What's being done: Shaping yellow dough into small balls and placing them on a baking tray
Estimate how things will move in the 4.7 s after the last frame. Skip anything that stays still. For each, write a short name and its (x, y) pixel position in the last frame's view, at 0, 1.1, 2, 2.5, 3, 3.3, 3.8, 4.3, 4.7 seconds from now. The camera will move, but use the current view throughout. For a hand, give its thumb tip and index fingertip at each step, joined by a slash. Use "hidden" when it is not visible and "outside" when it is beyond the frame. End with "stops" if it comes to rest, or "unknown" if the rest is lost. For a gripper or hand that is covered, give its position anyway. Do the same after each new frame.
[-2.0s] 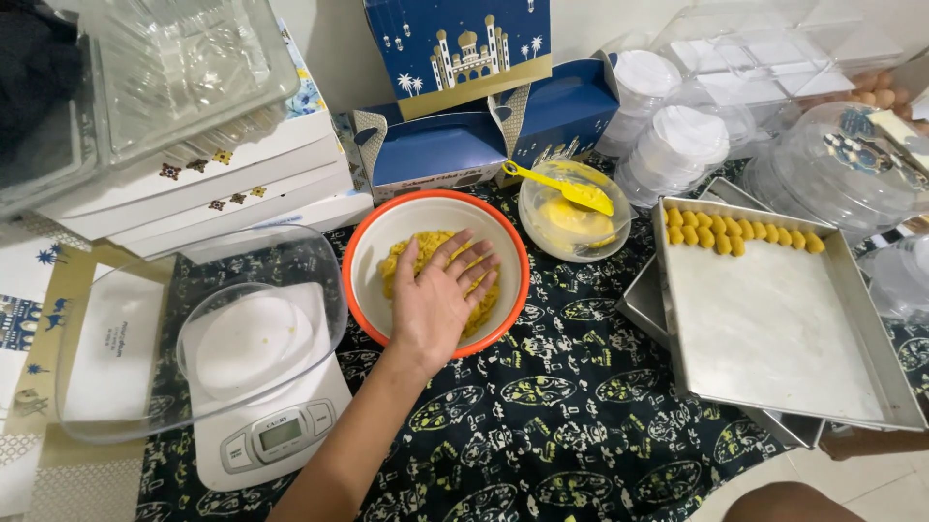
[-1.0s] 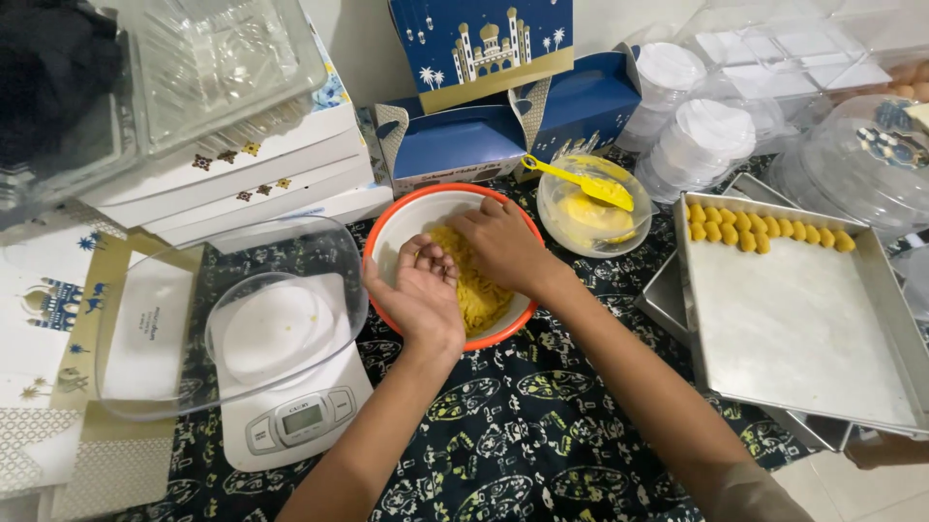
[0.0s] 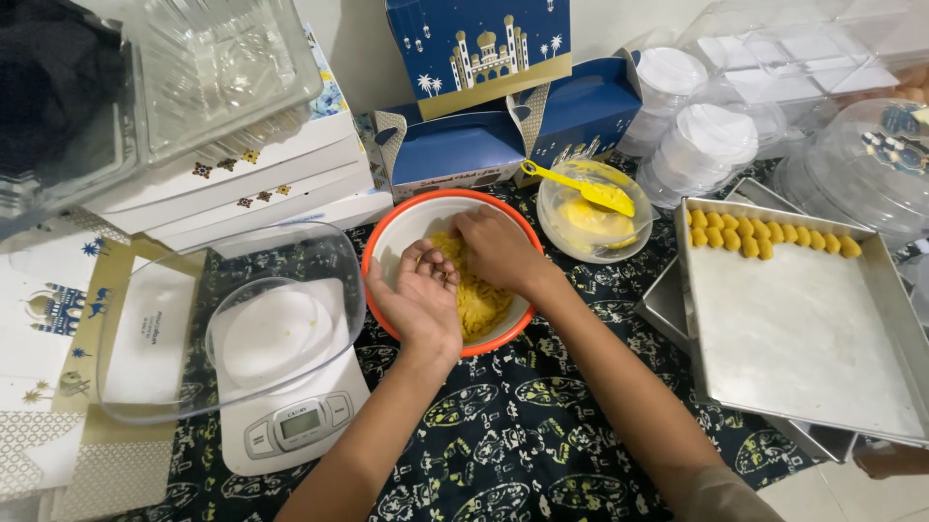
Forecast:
right hand: (470, 241)/(456, 230) (472, 249)/(454, 236) (462, 250)/(446, 243) (463, 245)/(447, 247) (462, 246)/(447, 243) (456, 245)/(445, 239) (462, 271)/(458, 259) (474, 272)/(466, 249) (465, 255)/(470, 242)

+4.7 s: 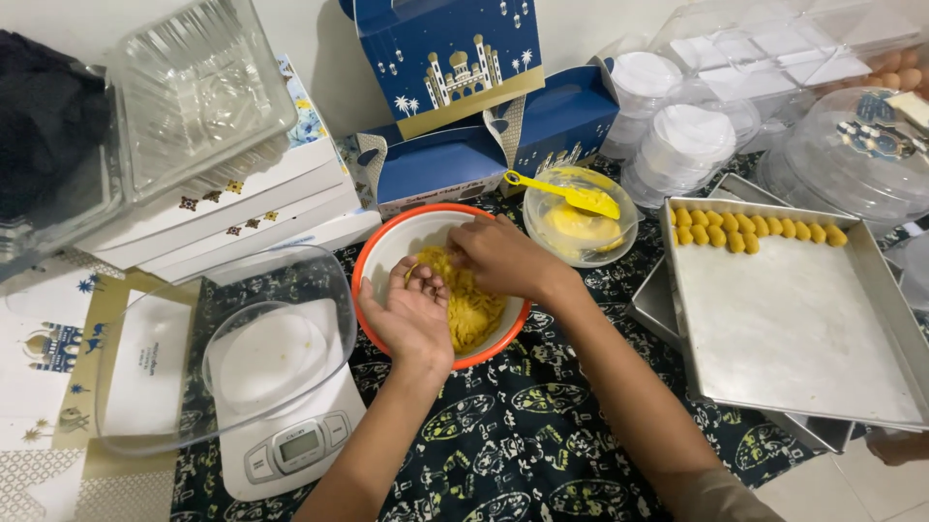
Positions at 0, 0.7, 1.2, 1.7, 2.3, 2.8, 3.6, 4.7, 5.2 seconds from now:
small piece of yellow dough: hidden (473, 248) (456, 271) (438, 297) (432, 302) stops
left hand: (360, 282)/(410, 264) (359, 284)/(407, 265) (358, 284)/(407, 266) (377, 269)/(429, 248) (375, 273)/(434, 245) (370, 277)/(429, 244) (368, 276)/(428, 243) (369, 279)/(426, 245) (367, 274)/(432, 240)
right hand: (454, 266)/(458, 254) (466, 251)/(462, 246) (474, 272)/(467, 273) (438, 299)/(438, 297) (440, 294)/(440, 290) (481, 239)/(458, 242) (476, 297)/(470, 279) (472, 259)/(468, 256) (427, 301)/(425, 297)

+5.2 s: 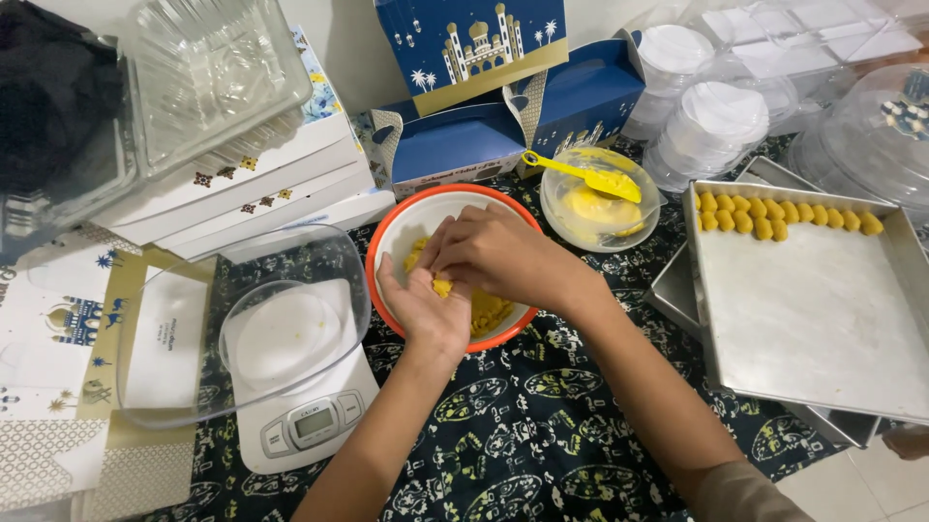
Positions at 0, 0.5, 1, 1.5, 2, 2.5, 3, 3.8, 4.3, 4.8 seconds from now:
right hand: (441, 283)/(439, 278) (465, 280)/(449, 267) (471, 293)/(462, 291) (473, 297)/(462, 297) (470, 304)/(455, 299) (472, 302)/(458, 297) (450, 300)/(437, 283) (442, 297)/(438, 274) (445, 297)/(436, 277) (447, 302)/(452, 301)

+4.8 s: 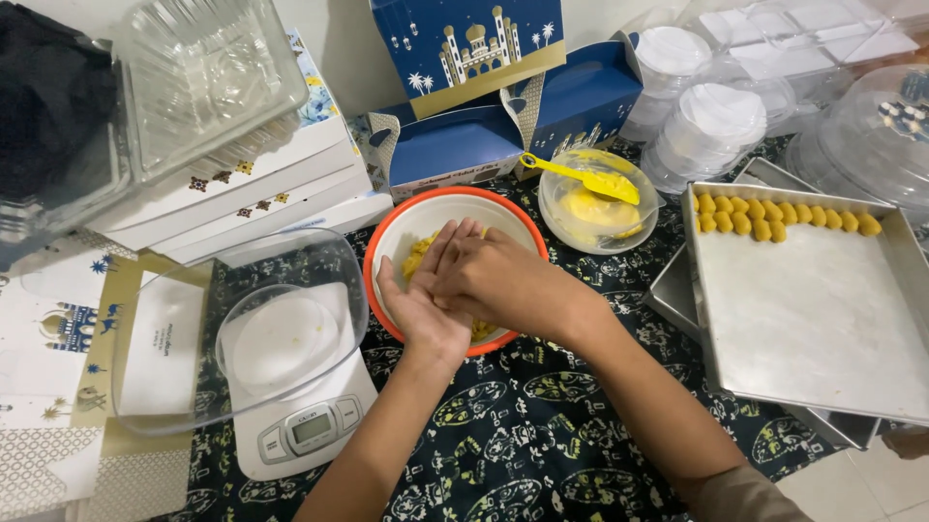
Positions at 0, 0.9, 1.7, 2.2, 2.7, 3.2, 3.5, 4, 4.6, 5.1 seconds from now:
right hand: (447, 306)/(451, 305) (453, 305)/(449, 307) (458, 316)/(449, 305) (461, 318)/(456, 297) (462, 320)/(456, 301) (459, 316)/(453, 297) (451, 318)/(450, 293) (461, 310)/(457, 300) (451, 314)/(431, 299) (454, 315)/(440, 291)

